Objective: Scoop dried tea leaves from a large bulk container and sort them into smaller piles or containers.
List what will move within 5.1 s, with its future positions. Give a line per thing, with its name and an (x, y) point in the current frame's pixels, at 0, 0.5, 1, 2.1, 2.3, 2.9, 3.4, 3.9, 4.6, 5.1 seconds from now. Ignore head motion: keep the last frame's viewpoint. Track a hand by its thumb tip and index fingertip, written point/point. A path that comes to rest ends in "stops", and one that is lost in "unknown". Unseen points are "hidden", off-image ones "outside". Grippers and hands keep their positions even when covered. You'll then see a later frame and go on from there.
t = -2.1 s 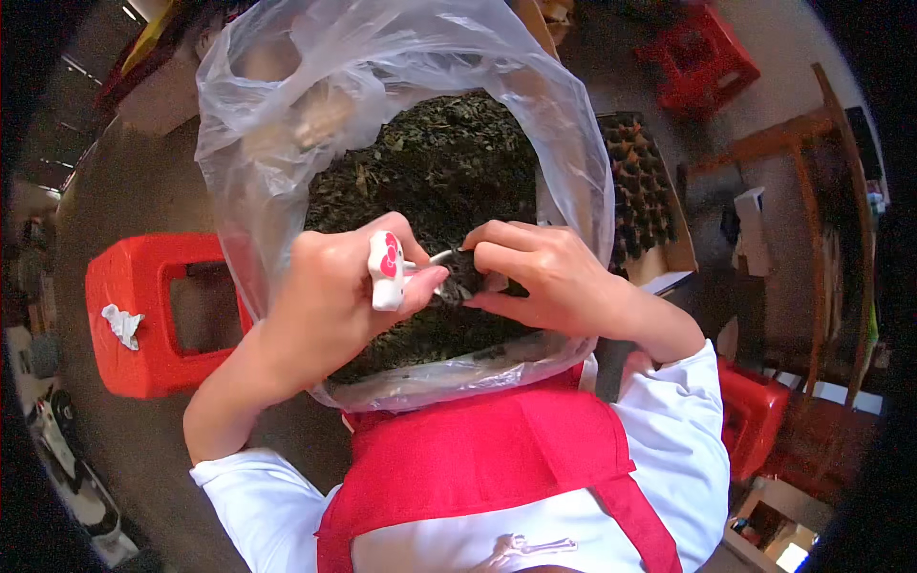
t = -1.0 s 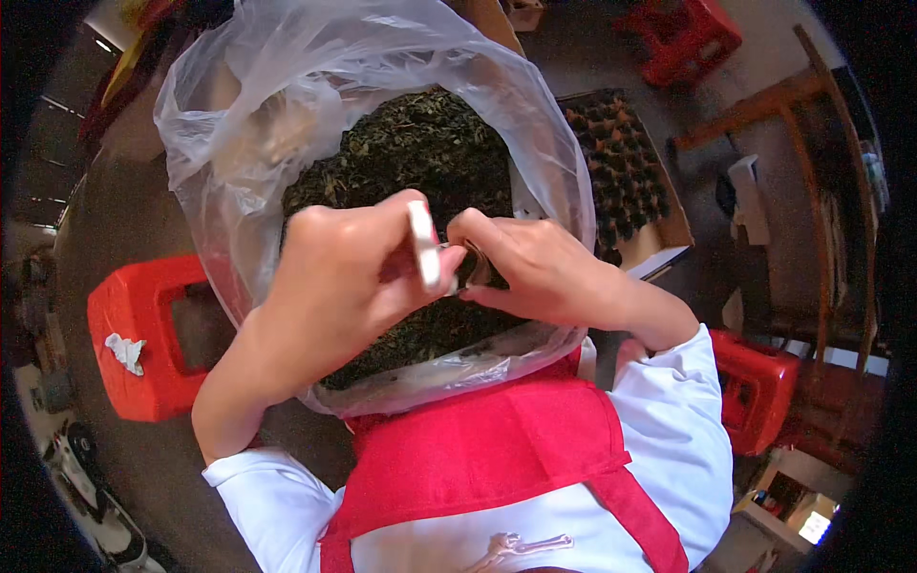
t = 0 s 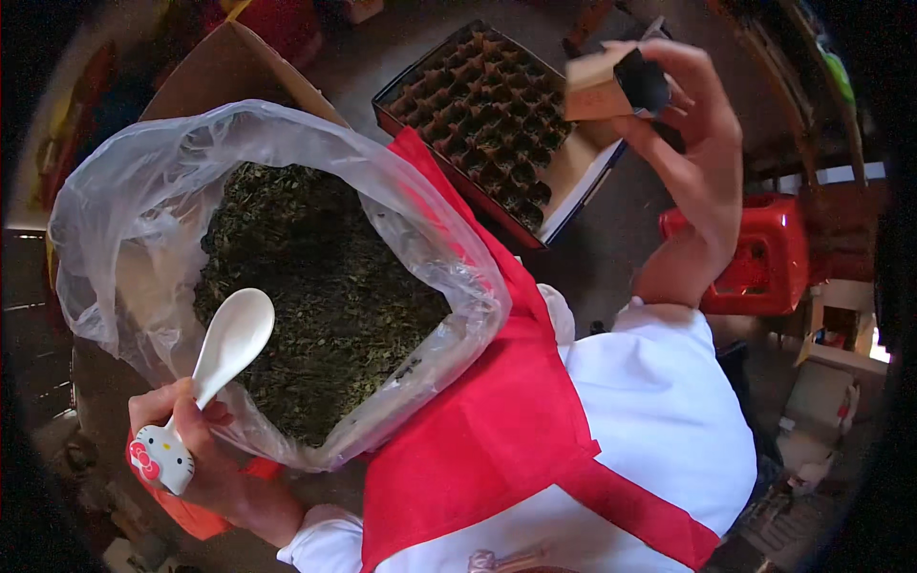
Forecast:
white Hello Kitty spoon: (206, 381) (323, 423) (379, 373) (488, 331) (495, 340) (503, 351) (430, 400) (405, 414) (439, 378) (473, 374)
small kraft paper pouch: (613, 86) (619, 161) (621, 153) hidden hidden hidden hidden hidden hidden hidden
small kraft paper pouch: hidden hidden hidden hidden hidden hidden (808, 216) (517, 263) (523, 275) (525, 284)
left hand: (177, 392)/(178, 388) (288, 440)/(282, 433) (358, 381)/(352, 383) (482, 316)/(482, 326) (487, 329)/(488, 333) (492, 339)/(492, 339) (395, 406)/(400, 395) (378, 421)/(377, 403) (424, 367)/(428, 367) (505, 363)/(465, 376)
right hand: (617, 122)/(636, 51) (616, 174)/(618, 148) (625, 171)/(627, 141) (352, 72)/(296, 60) (327, 68)/(268, 61) outside (815, 259)/(806, 188) (540, 281)/(522, 277) (542, 294)/(534, 275) (544, 302)/(538, 277)

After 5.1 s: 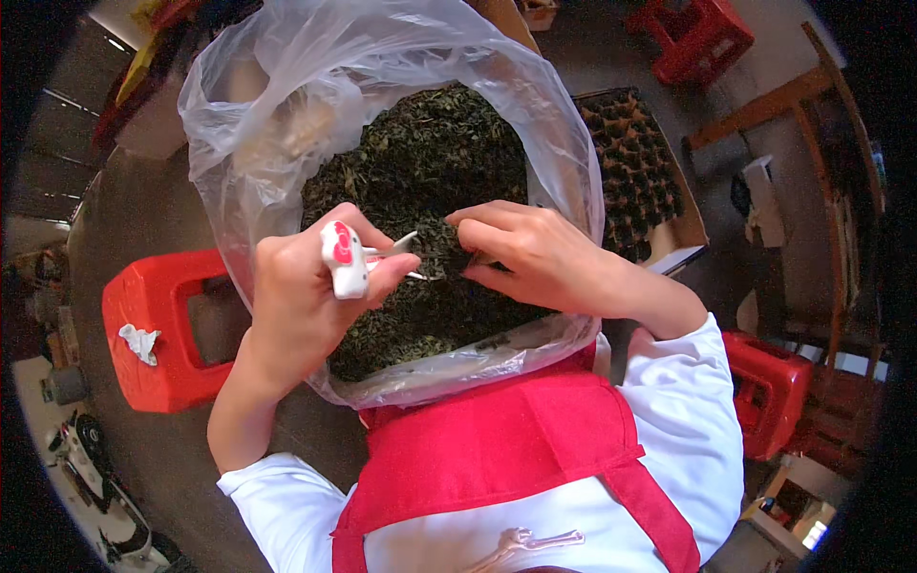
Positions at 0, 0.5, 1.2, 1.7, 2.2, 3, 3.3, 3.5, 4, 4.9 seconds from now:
white Hello Kitty spoon: (384, 256) (418, 251) (431, 232) (390, 251) (331, 243) (342, 255) (363, 254) (405, 231) (490, 264) (482, 263)
small kraft paper pouch: (464, 248) (464, 254) (473, 245) (469, 240) (479, 241) (661, 240) (651, 240) hidden hidden hidden
left hand: (407, 261)/(380, 257) (450, 257)/(404, 255) (459, 232)/(420, 227) (410, 243)/(385, 246) (323, 235)/(311, 245) (330, 242)/(320, 251) (353, 243)/(345, 252) (402, 240)/(400, 237) (507, 269)/(497, 265) (493, 248)/(490, 260)
right hand: (475, 272)/(473, 244) (476, 276)/(476, 248) (479, 266)/(475, 236) (485, 261)/(489, 234) (497, 268)/(475, 204) (659, 251)/(669, 229) (647, 252)/(657, 228) (665, 243)/(676, 221) (479, 60)/(461, 42) (441, 71)/(423, 52)

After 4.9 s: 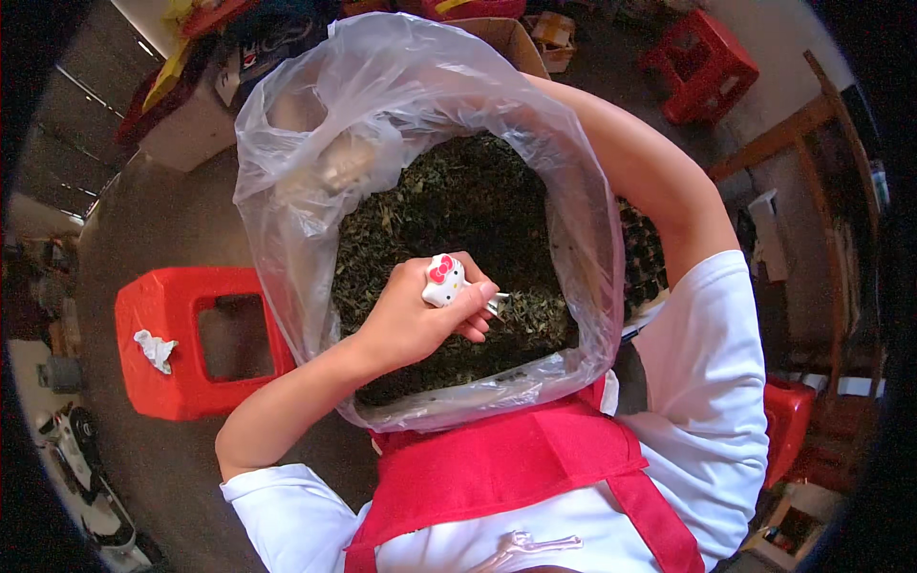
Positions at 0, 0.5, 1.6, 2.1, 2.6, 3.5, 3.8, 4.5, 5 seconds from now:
white Hello Kitty spoon: (480, 298) (489, 297) (352, 288) (340, 294) (388, 289) (421, 295) (424, 295) (429, 283) (387, 278)
small kraft paper pouch: hidden hidden (548, 234) (487, 293) (490, 286) (490, 291) (489, 290) (491, 286) (490, 282)
left hand: (490, 284)/(488, 295) (496, 289)/(494, 300) (334, 274)/(343, 280) (319, 278)/(331, 280) (382, 271)/(390, 277) (444, 299)/(423, 295) (448, 299)/(422, 294) (449, 283)/(428, 287) (391, 270)/(379, 272)
right hand: (452, 111)/(436, 91) (425, 107)/(409, 89) (579, 216)/(573, 192) (491, 312)/(491, 283) (494, 312)/(493, 290) (509, 312)/(501, 292) (504, 307)/(497, 283) (504, 309)/(488, 285) (501, 303)/(495, 282)

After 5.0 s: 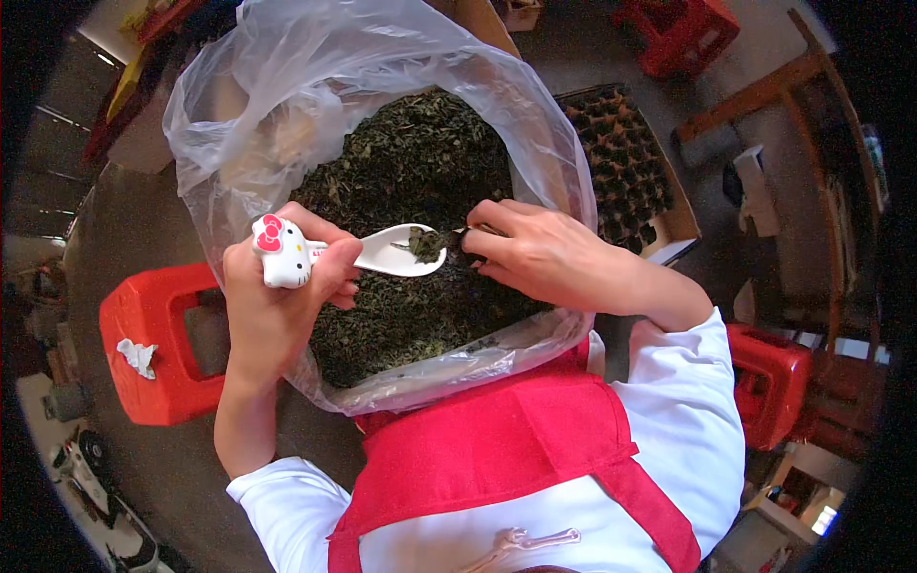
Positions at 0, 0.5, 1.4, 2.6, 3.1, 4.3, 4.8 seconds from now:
white Hello Kitty spoon: (351, 252) (368, 271) (370, 266) (468, 274) (411, 268) (407, 281) (408, 281)
small kraft paper pouch: (473, 248) (476, 246) (702, 220) hidden hidden hidden hidden
left hand: (353, 242)/(342, 246) (386, 270)/(362, 270) (375, 260)/(361, 263) (471, 282)/(473, 274) (393, 256)/(397, 260) (396, 273)/(397, 272) (395, 274)/(400, 272)
right hand: (486, 270)/(478, 247) (490, 266)/(474, 237) (706, 225)/(712, 198) (641, 129)/(633, 107) (379, 63)/(349, 46) (353, 101)/(343, 85) (388, 72)/(383, 54)

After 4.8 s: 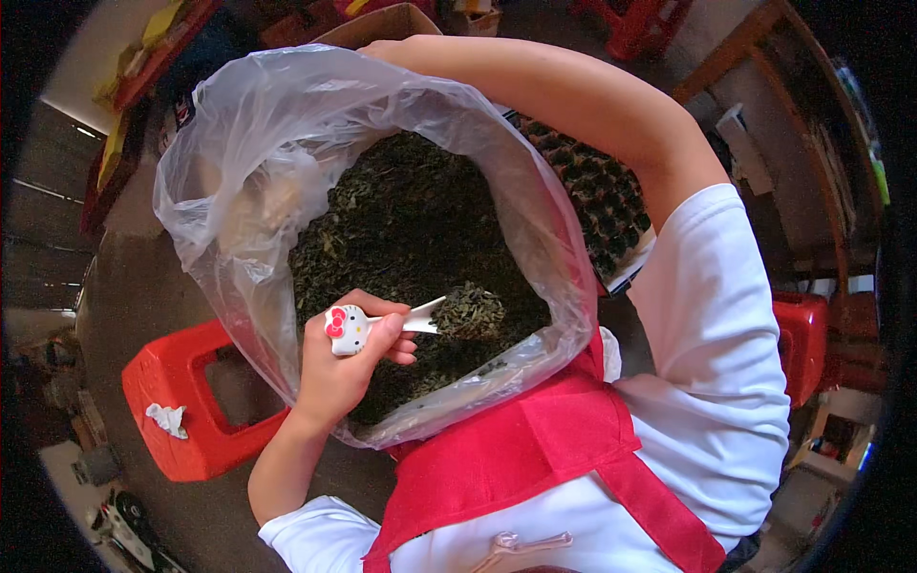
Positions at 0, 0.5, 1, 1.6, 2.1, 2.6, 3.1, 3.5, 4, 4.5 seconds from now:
white Hello Kitty spoon: (410, 319) (408, 319) (381, 324) (348, 321) (397, 328) (424, 326) (462, 311) (399, 320) (402, 333) (390, 351)
small kraft paper pouch: hidden (403, 19) (550, 246) (466, 301) (480, 299) (476, 312) (489, 309) (485, 308) (491, 304) (495, 306)
left hand: (397, 316)/(402, 311) (389, 316)/(395, 311) (357, 326)/(363, 321) (325, 319)/(331, 315) (403, 323)/(398, 322) (440, 319)/(419, 325) (470, 310)/(446, 311) (415, 311)/(389, 317) (403, 328)/(397, 336) (407, 358)/(389, 349)
right hand: (356, 106)/(348, 87) outside (577, 201)/(554, 200) (480, 317)/(479, 302) (485, 333)/(480, 316) (490, 335)/(488, 313) (492, 334)/(484, 313) (504, 329)/(492, 298) (503, 326)/(479, 278) (503, 332)/(477, 286)

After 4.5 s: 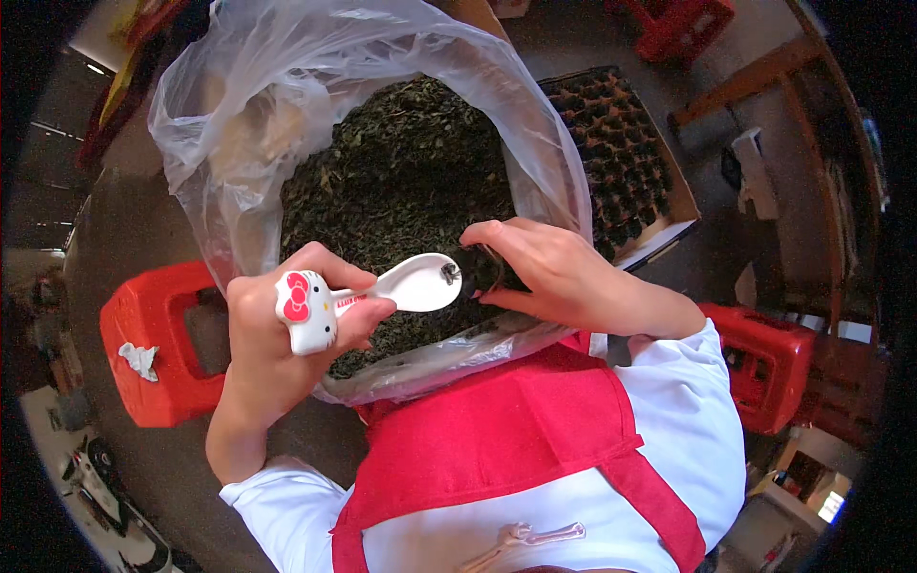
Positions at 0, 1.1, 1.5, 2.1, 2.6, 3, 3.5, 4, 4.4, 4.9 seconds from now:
white Hello Kitty spoon: (368, 294) (316, 260) (320, 266) (342, 252) (445, 238) (411, 242) (405, 250) (364, 253) (266, 259) (261, 267)
small kraft paper pouch: (486, 268) (715, 142) (680, 201) (673, 196) hidden hidden hidden hidden hidden hidden
small kraft paper pouch: hidden hidden hidden hidden hidden hidden hidden outside (429, 215) (410, 255)
left hand: (385, 303)/(367, 292) (317, 260)/(300, 253) (312, 265)/(309, 265) (344, 256)/(334, 251) (468, 245)/(456, 246) (417, 228)/(416, 237) (408, 239)/(410, 245) (352, 243)/(358, 245) (245, 256)/(253, 251) (240, 261)/(246, 259)
right hand: (491, 298)/(469, 243) (717, 169)/(757, 128) (680, 206)/(690, 186) (666, 211)/(677, 176) (506, 6)/outside (384, 59)/(355, 44) (389, 71)/(355, 63) outside (471, 215)/(466, 199) (441, 266)/(394, 255)

